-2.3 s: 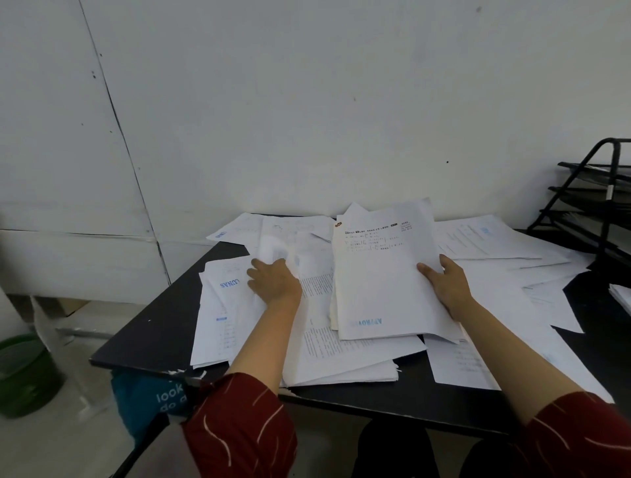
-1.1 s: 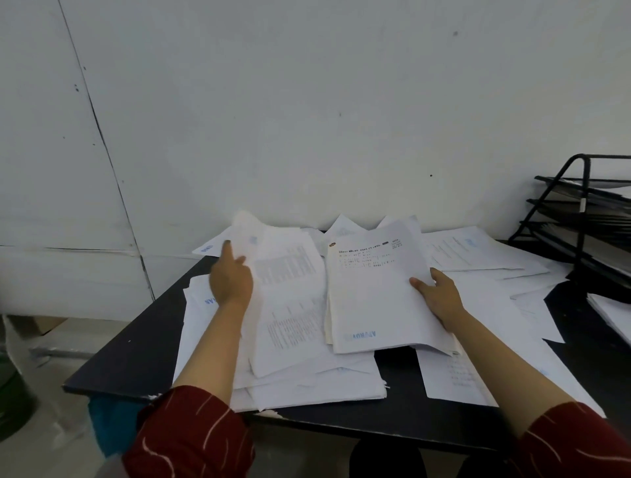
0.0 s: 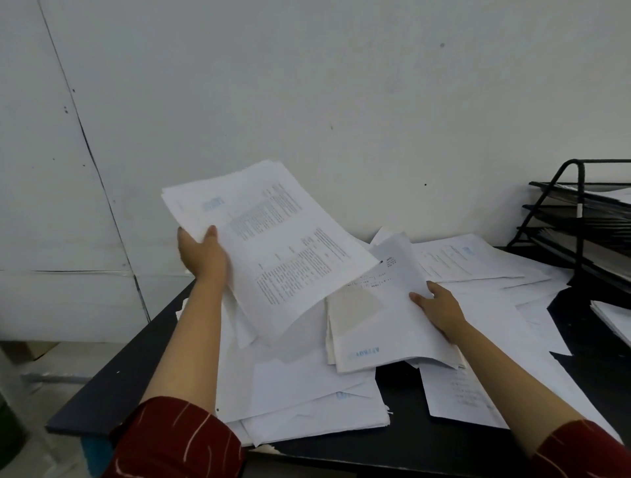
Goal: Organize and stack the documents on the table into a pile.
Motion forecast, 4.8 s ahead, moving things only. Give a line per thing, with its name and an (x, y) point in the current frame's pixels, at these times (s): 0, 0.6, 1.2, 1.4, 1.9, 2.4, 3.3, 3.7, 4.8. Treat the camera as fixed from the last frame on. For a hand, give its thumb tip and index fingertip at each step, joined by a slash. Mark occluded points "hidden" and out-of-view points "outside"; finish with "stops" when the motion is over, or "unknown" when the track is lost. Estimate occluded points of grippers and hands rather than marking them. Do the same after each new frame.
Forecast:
stack of stamped documents: (386, 317) (386, 324) (395, 230) (395, 250) (399, 227) (394, 236) (521, 290) outside outside
printed sheets with blue stamp: (271, 244) (387, 323) (397, 229) (397, 249) (401, 226) (397, 235) (530, 291) outside outside
left hand: (211, 229)/(197, 224) (327, 285)/(312, 279) (358, 190)/(334, 180) (376, 211)/(345, 197) (354, 218)/(343, 199) (352, 231)/(341, 217) (470, 279)/(459, 266) (594, 347)/(583, 337) outside/(615, 324)
right hand: (411, 290)/(422, 287) (400, 292)/(405, 287) (437, 212)/(445, 197) (432, 227)/(442, 207) (440, 226)/(446, 205) (443, 244)/(440, 233) (591, 262)/(595, 253) outside outside

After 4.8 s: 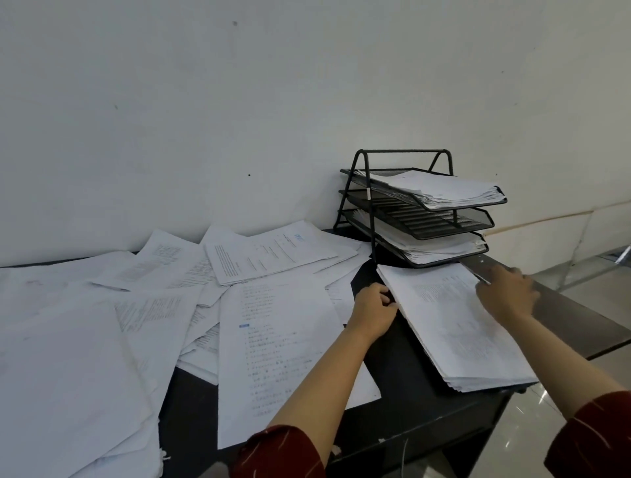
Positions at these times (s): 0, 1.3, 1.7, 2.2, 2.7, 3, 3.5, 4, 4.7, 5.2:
bundle of typed forms: (268, 252) (266, 249) (262, 249) (261, 248) (263, 249) (259, 248) (236, 279) (210, 301) (204, 330) (204, 333)
handwritten sheet with blue stamp: (276, 350) (276, 350) (276, 350) (276, 350) (276, 350) (276, 350) (276, 350) (276, 350) (295, 367) (280, 270)
left hand: (394, 302)/(386, 288) (193, 292)/(202, 282) (194, 290)/(203, 283) (194, 289)/(203, 283) (194, 291)/(202, 283) (216, 287)/(206, 279) (218, 277)/(197, 262) (156, 275)/(160, 269) (146, 304)/(149, 295) (151, 308)/(155, 301)
right hand: (484, 286)/(484, 274) (227, 276)/(228, 283) (229, 265)/(244, 266) (235, 267)/(228, 271) (227, 269)/(229, 269) (240, 250)/(249, 234) (185, 244)/(183, 247) (270, 257)/(278, 265) (284, 290)/(317, 264) (321, 191)/(320, 181)

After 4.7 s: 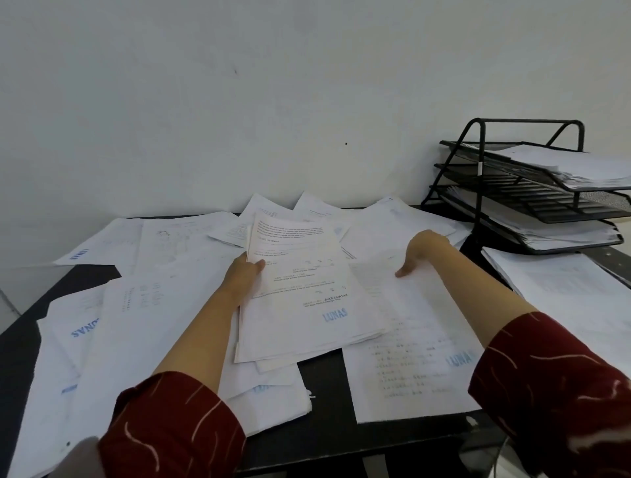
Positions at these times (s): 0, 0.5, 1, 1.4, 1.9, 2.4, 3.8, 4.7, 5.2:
bundle of typed forms: (304, 291) (305, 294) (306, 294) (322, 291) (320, 272) (296, 294) (295, 294) (290, 285) (327, 180)
handwritten sheet with blue stamp: (414, 337) (421, 241) (390, 195) (323, 281) (317, 263) (287, 290) (281, 293) (280, 282) (320, 180)
mostly blank white sheets: (148, 330) (148, 330) (148, 330) (148, 330) (148, 330) (180, 352) (179, 350) hidden hidden
left hand: (262, 261)/(261, 253) (267, 265)/(268, 259) (267, 264)/(270, 262) (262, 234)/(267, 236) (282, 242)/(279, 237) (177, 284)/(138, 291) (170, 291)/(144, 284) (249, 244)/(249, 246) (288, 166)/(270, 152)
right hand: (388, 262)/(419, 240) (448, 161)/(445, 151) (439, 139)/(454, 132) (351, 219)/(363, 209) (335, 230)/(343, 231) (310, 252)/(315, 246) (315, 253)/(319, 254) (313, 239)/(322, 231) (353, 154)/(370, 135)

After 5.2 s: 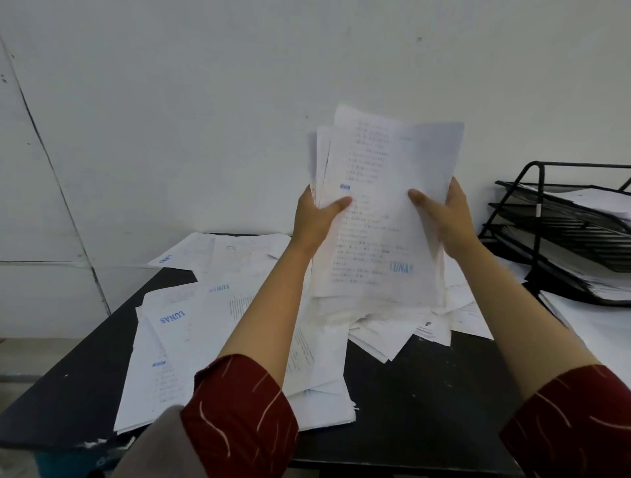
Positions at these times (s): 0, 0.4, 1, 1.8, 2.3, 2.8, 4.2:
bundle of typed forms: (383, 212) (388, 237) (380, 245) (388, 228) (402, 239) (544, 312) outside
handwritten sheet with blue stamp: (383, 212) (388, 237) (380, 245) (388, 228) (402, 239) (544, 312) outside
left hand: (350, 198)/(335, 185) (365, 199)/(348, 186) (347, 228)/(343, 216) (350, 224)/(336, 213) (368, 246)/(362, 229) (502, 301)/(495, 290) (439, 289)/(439, 276)
right hand: (409, 191)/(425, 175) (425, 205)/(437, 186) (427, 231)/(425, 216) (426, 234)/(433, 221) (445, 227)/(452, 220) (603, 296)/(606, 283) (551, 297)/(543, 287)

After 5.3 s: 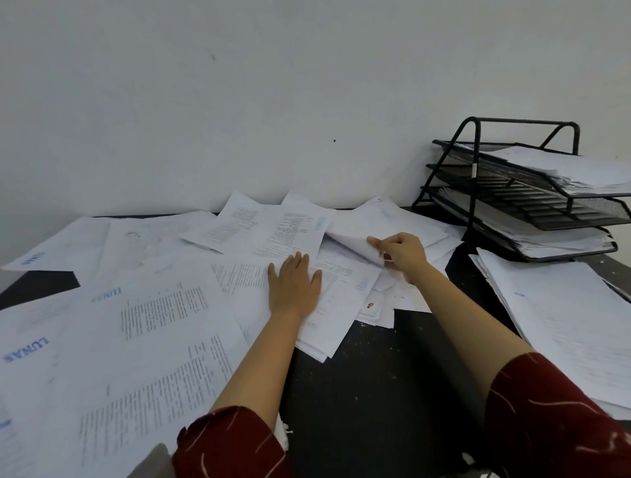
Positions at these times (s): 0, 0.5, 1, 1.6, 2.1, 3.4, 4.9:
bundle of plain papers with faint stamp: (375, 229) (367, 231) (376, 299) (367, 285) (376, 300) (371, 307) (278, 296)
printed sheets with two text blocks: (153, 365) (153, 365) (153, 365) (153, 365) (153, 365) (153, 365) (183, 358)
left hand: (318, 269)/(306, 251) (287, 236)/(301, 242) (326, 276)/(326, 271) (325, 288)/(334, 267) (313, 261)/(321, 263) (333, 271)/(325, 254) (186, 288)/(138, 287)
right hand: (369, 238)/(384, 248) (383, 210)/(400, 221) (367, 251)/(370, 257) (393, 243)/(412, 254) (408, 243)/(409, 243) (381, 251)/(407, 245) (331, 252)/(334, 252)

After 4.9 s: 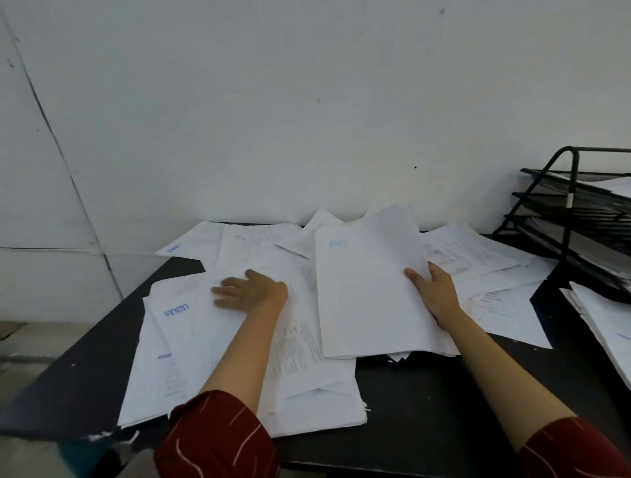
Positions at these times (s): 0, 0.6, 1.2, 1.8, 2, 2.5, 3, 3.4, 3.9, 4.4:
bundle of plain papers with faint stamp: (375, 286) (374, 289) (357, 292) (343, 298) (341, 296) (342, 297) (341, 299) (352, 312) (376, 329) (377, 216)
printed sheets with two text blocks: (281, 335) (295, 336) (273, 340) (259, 346) (257, 348) (259, 340) (193, 254) (262, 243) (350, 316) (373, 215)
left hand: (281, 283)/(246, 277) (276, 290)/(235, 284) (232, 303)/(200, 295) (215, 304)/(181, 307) (221, 308)/(188, 303) (234, 293)/(231, 272) (126, 219)/(114, 189) (188, 209)/(176, 188) (305, 280)/(281, 263) (343, 182)/(323, 171)
right hand: (408, 267)/(410, 268) (410, 272)/(410, 274) (387, 267)/(388, 268) (375, 278)/(375, 280) (376, 278)/(374, 280) (376, 277)/(375, 279) (378, 278)/(380, 274) (380, 279)/(379, 275) (368, 286)/(369, 280) (416, 204)/(416, 189)

